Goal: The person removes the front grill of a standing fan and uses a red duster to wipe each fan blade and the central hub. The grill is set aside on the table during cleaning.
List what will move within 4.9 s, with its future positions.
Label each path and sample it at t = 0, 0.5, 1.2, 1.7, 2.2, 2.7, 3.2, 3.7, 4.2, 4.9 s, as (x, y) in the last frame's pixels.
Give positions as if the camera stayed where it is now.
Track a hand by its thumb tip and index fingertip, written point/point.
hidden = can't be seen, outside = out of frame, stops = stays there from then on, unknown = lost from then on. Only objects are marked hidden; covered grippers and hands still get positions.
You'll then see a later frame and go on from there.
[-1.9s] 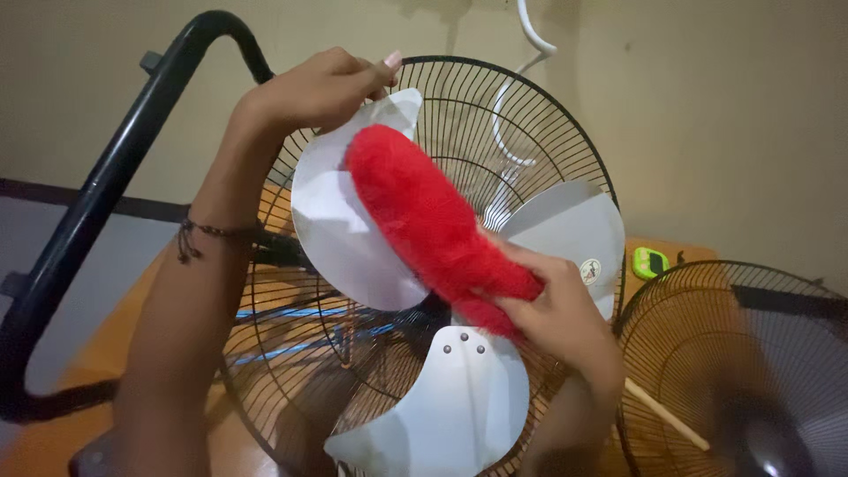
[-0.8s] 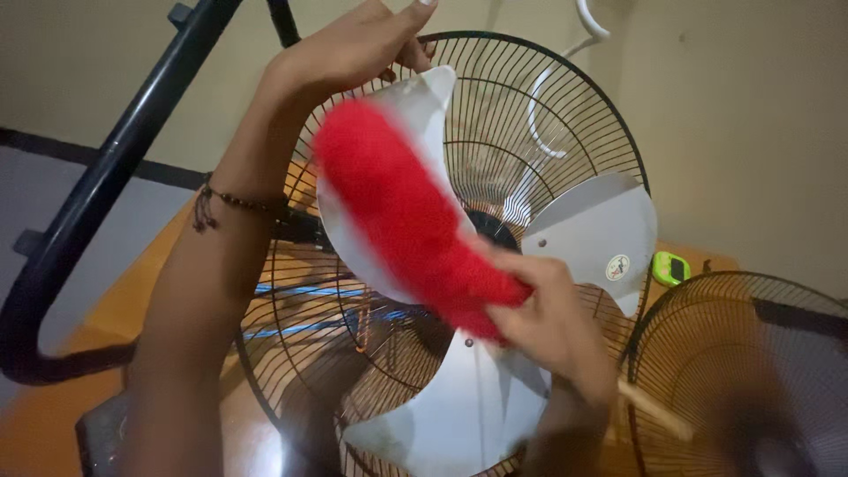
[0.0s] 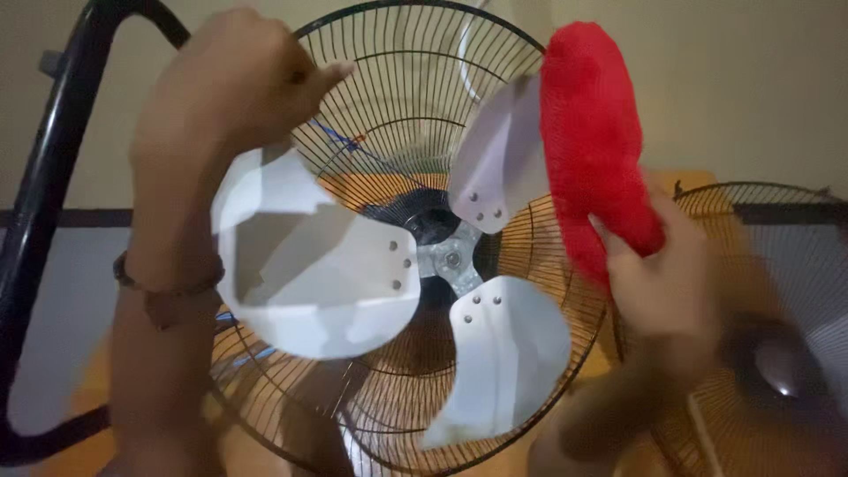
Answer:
red duster with wooden handle: (599, 166) (474, 160) (416, 173) (362, 251) (592, 179) (472, 193) (460, 176) (465, 167) (435, 180) (450, 162)
white three-blade fan rotor: (453, 258) (444, 261) (438, 271) (438, 268) (440, 265) (447, 266) stops
left hand: (339, 79)/(302, 100) (347, 78)/(338, 58) (313, 31)/(310, 56) (310, 27)/(309, 61) (356, 105)/(337, 113) (358, 87)/(335, 85) (351, 101)/(340, 81) (353, 119)/(343, 93) (345, 128)/(342, 99) (344, 141)/(331, 115)
right hand: (594, 225)/(620, 173) (497, 230)/(492, 170) (456, 250)/(442, 195) (447, 288)/(415, 225) (586, 242)/(613, 197) (524, 250)/(517, 195) (508, 243)/(500, 198) (503, 239)/(496, 176) (488, 247)/(476, 184) (483, 235)/(478, 176)

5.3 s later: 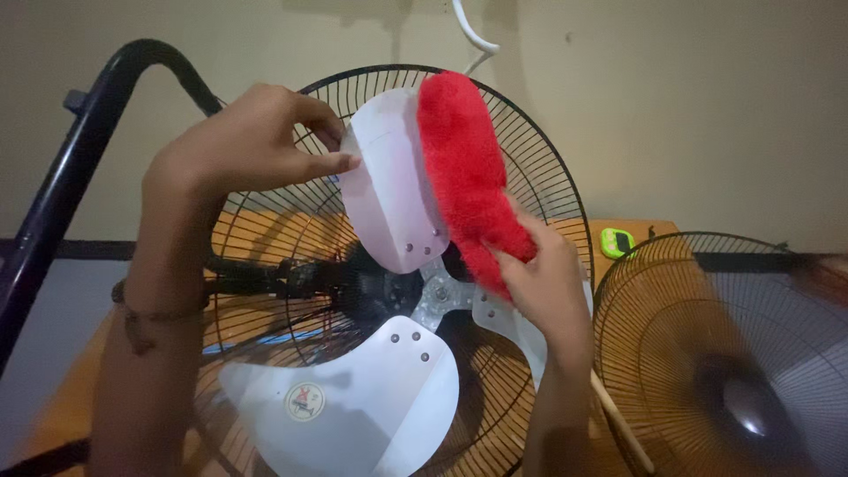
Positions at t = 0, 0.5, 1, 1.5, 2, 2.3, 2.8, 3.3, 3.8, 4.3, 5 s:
red duster with wooden handle: (472, 188) (478, 186) (464, 185) (444, 188) (430, 197) (448, 175) (407, 186) (430, 174) (417, 171) (388, 185) (440, 177)
left hand: (347, 165)/(335, 137) (354, 163)/(335, 134) (348, 166)/(330, 145) (344, 164)/(330, 136) (344, 163)/(333, 137) (342, 164)/(329, 145) (339, 166)/(327, 149) (334, 167)/(317, 153) (336, 163)/(322, 144) (332, 162)/(318, 143) (340, 163)/(323, 151)
right hand: (484, 249)/(494, 200) (489, 241)/(496, 198) (484, 248)/(490, 192) (475, 255)/(478, 195) (477, 256)/(469, 207) (475, 242)/(478, 185) (459, 250)/(454, 187) (464, 251)/(461, 186) (458, 251)/(458, 185) (451, 259)/(443, 194) (465, 251)/(470, 189)

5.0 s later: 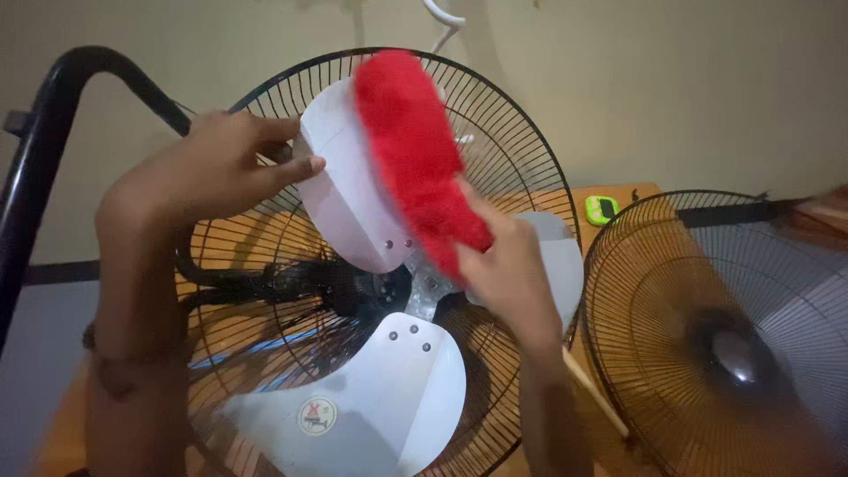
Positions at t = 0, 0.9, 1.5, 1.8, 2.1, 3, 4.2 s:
red duster with wooden handle: (421, 170) (400, 195) (421, 196) (407, 240) (412, 216) (439, 189) (446, 183)
white three-blade fan rotor: (431, 285) (418, 292) (407, 268) (410, 277) (400, 275) stops
left hand: (316, 167)/(296, 156) (411, 274)/(400, 223) (361, 252)/(367, 162) (373, 289)/(412, 209) (373, 226)/(414, 175) (393, 254)/(422, 188) (398, 247)/(435, 174)
right hand: (456, 243)/(454, 178) (458, 228)/(403, 185) (503, 239)/(495, 225) (519, 191)/(532, 151) (521, 191)/(524, 154) (548, 158)/(524, 154) (551, 160)/(533, 156)

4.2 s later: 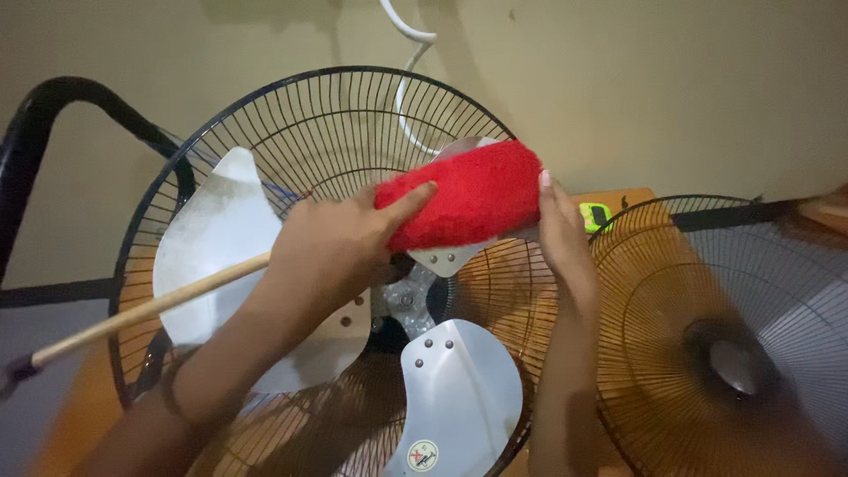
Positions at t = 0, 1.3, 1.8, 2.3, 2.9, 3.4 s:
red duster with wooden handle: (444, 201) (441, 204) (441, 206) (442, 200) (440, 225) (446, 203)
left hand: (398, 268)/(433, 193) (392, 247)/(428, 192) (387, 242)/(417, 183) (392, 253)/(425, 189) (394, 257)/(422, 197) (405, 261)/(430, 188)

